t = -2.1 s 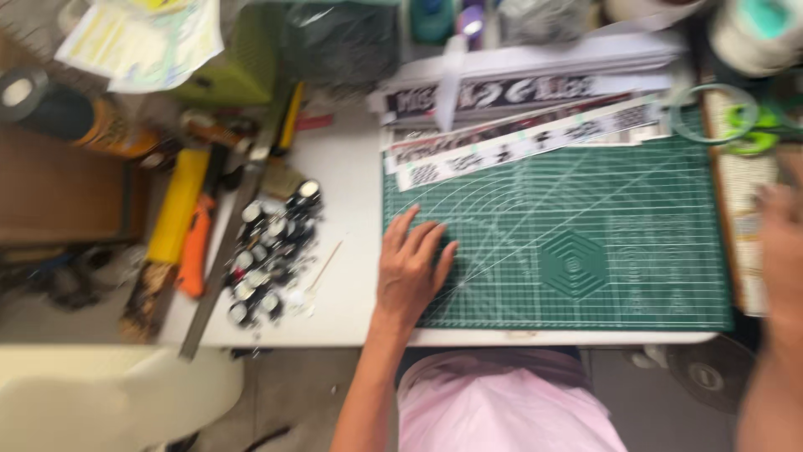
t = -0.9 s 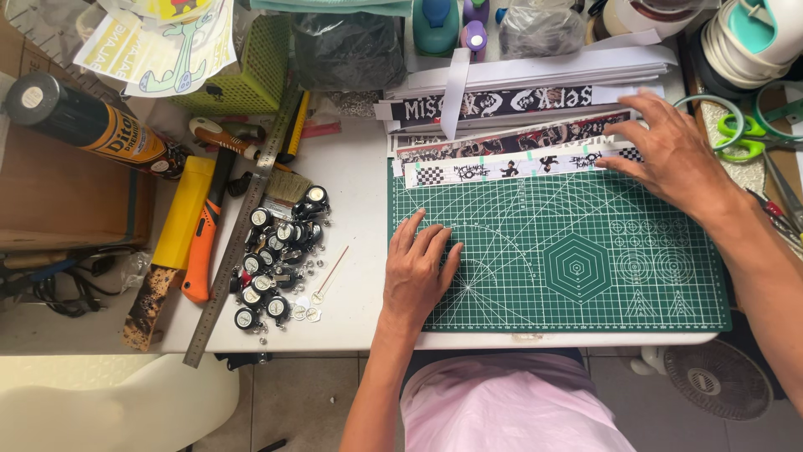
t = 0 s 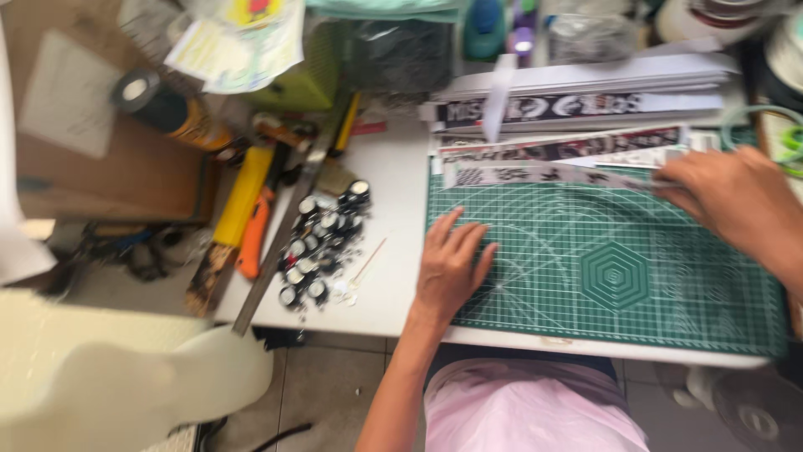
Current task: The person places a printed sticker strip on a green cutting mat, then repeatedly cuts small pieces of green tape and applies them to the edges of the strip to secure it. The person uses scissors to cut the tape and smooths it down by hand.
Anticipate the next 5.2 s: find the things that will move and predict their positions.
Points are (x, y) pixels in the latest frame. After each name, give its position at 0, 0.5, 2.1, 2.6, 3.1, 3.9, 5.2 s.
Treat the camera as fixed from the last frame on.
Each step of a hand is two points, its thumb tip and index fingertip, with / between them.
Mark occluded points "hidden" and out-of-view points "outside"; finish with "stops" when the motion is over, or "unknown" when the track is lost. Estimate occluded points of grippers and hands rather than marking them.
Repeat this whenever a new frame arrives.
white checkered printed strip: (558, 176) (591, 248) (385, 261) (393, 256) (383, 257) stops
red and black skull printed strip: (562, 147) (562, 147) (562, 147) (562, 147) (562, 147) (562, 147) (563, 257)
left hand: (493, 245)/(484, 225) (559, 250)/(555, 221) (363, 350)/(353, 326) (366, 336)/(347, 320) (470, 279)/(461, 256) (497, 214)/(495, 199) (516, 257)/(513, 253)
right hand: (648, 198)/(656, 179) (553, 241)/(552, 219) (410, 185)/(403, 162) unknown

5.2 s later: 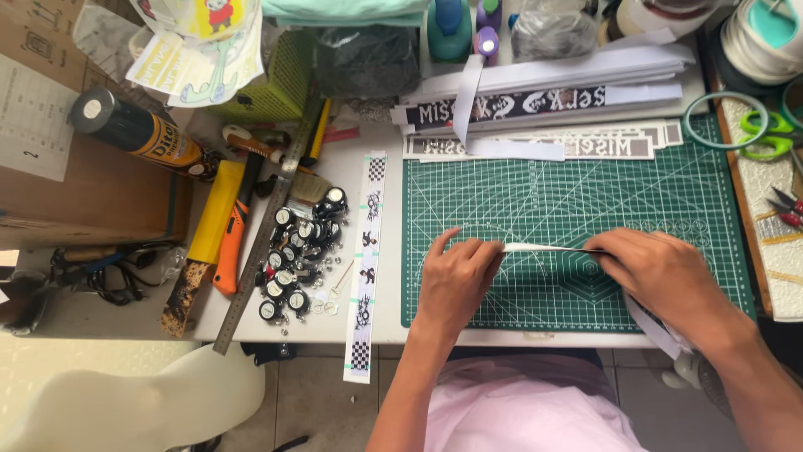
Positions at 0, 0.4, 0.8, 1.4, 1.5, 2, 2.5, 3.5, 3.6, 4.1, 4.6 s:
red and black skull printed strip: (552, 249) (556, 293) (554, 273) (540, 271) (539, 272) (539, 270) (563, 270) (556, 266) (580, 269) (554, 255) (568, 271)
left hand: (501, 255)/(498, 251) (476, 291)/(475, 284) (463, 277)/(455, 260) (443, 266)/(428, 243) (440, 267)/(428, 248) (434, 265)/(429, 254) (443, 268)/(437, 257) (599, 278)/(592, 236) (640, 294)/(635, 251) (557, 189)/(567, 180) (449, 260)/(447, 253)
right hand: (592, 264)/(591, 247) (634, 306)/(637, 291) (671, 275)/(668, 259) (676, 268)/(674, 249) (672, 267)/(669, 252) (682, 268)/(677, 252) (681, 254)/(677, 249) (667, 270)/(666, 248) (669, 280)/(667, 254) (566, 301)/(548, 291) (650, 276)/(642, 258)

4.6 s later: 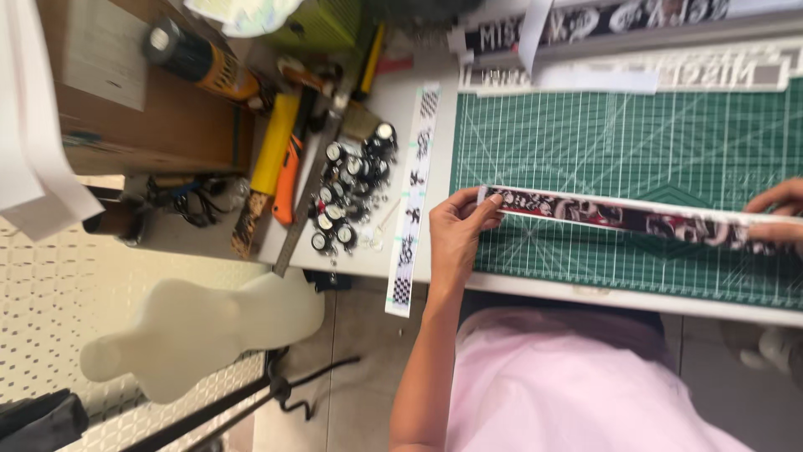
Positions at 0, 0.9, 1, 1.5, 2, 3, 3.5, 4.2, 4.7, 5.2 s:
red and black skull printed strip: (634, 218) (638, 218) (639, 217) (630, 205) (598, 196) (597, 193) (598, 194) (602, 203) (597, 197) (598, 194)
left hand: (495, 197)/(495, 190) (488, 204)/(487, 198) (490, 202)/(488, 198) (487, 204)/(485, 196) (566, 251)/(537, 199) (576, 249)/(543, 197) (575, 252)/(543, 200) (568, 247)/(537, 198) stops
right hand: (739, 231)/(733, 209) (802, 230)/(801, 219) (799, 231)/(799, 226) (768, 214)/(774, 208) (735, 197)/(742, 184) unknown

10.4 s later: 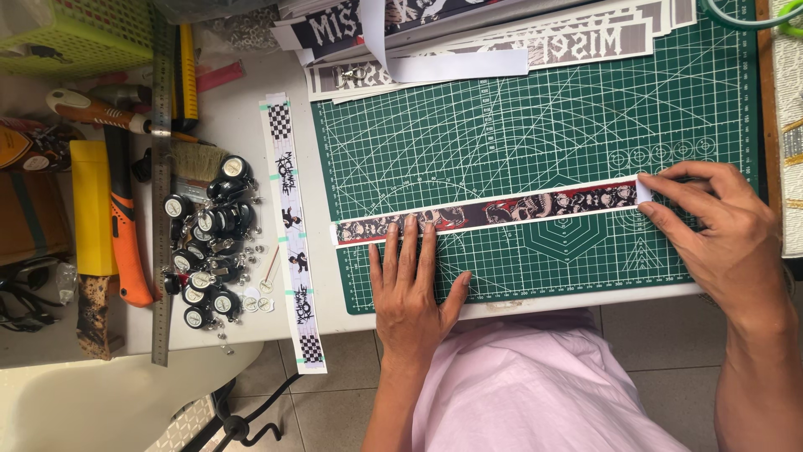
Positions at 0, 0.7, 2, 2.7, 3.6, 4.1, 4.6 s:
pale green thin tape ring: (755, 8) (755, 8) (755, 8) (755, 8) (600, 105) outside outside
left hand: (471, 273)/(429, 230) (470, 273)/(428, 229) (468, 273)/(425, 227) (464, 262)/(426, 216) (471, 263)/(439, 224) (535, 272)/(514, 228) (532, 271)/(510, 231)
right hand: (646, 207)/(647, 180) (644, 203)/(647, 176) (631, 222)/(630, 196) (672, 215)/(685, 182) (684, 191)/(676, 172) outside outside

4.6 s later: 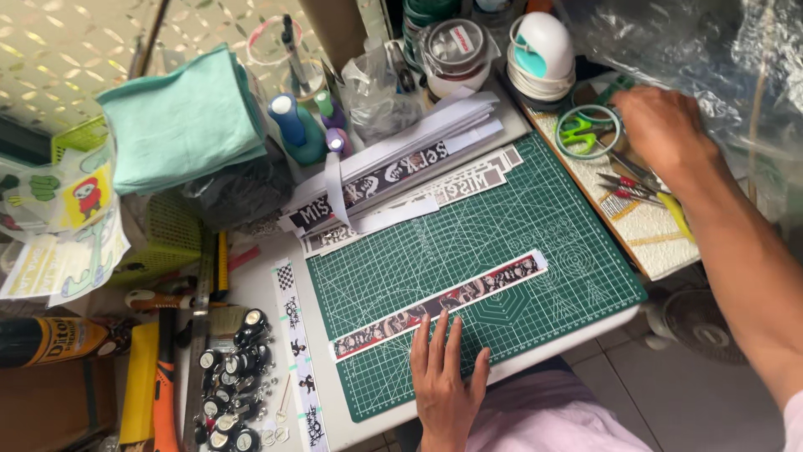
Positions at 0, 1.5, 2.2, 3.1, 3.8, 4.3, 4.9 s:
bright green tape roll: (607, 93) (468, 309) (455, 348) (447, 351) (450, 364) (451, 386) (449, 396)
left hand: (483, 350)/(454, 322) (469, 357)/(422, 309) (482, 379)/(417, 327) (474, 370)/(428, 336) (477, 398)/(431, 330) (469, 421)/(454, 347) (478, 413)/(458, 361)
right hand: (641, 124)/(617, 111) (508, 334)/(497, 325) (494, 355)/(476, 340) (479, 352)/(473, 339) (484, 360)/(473, 347) (484, 378)/(481, 366) (482, 368)/(476, 353)

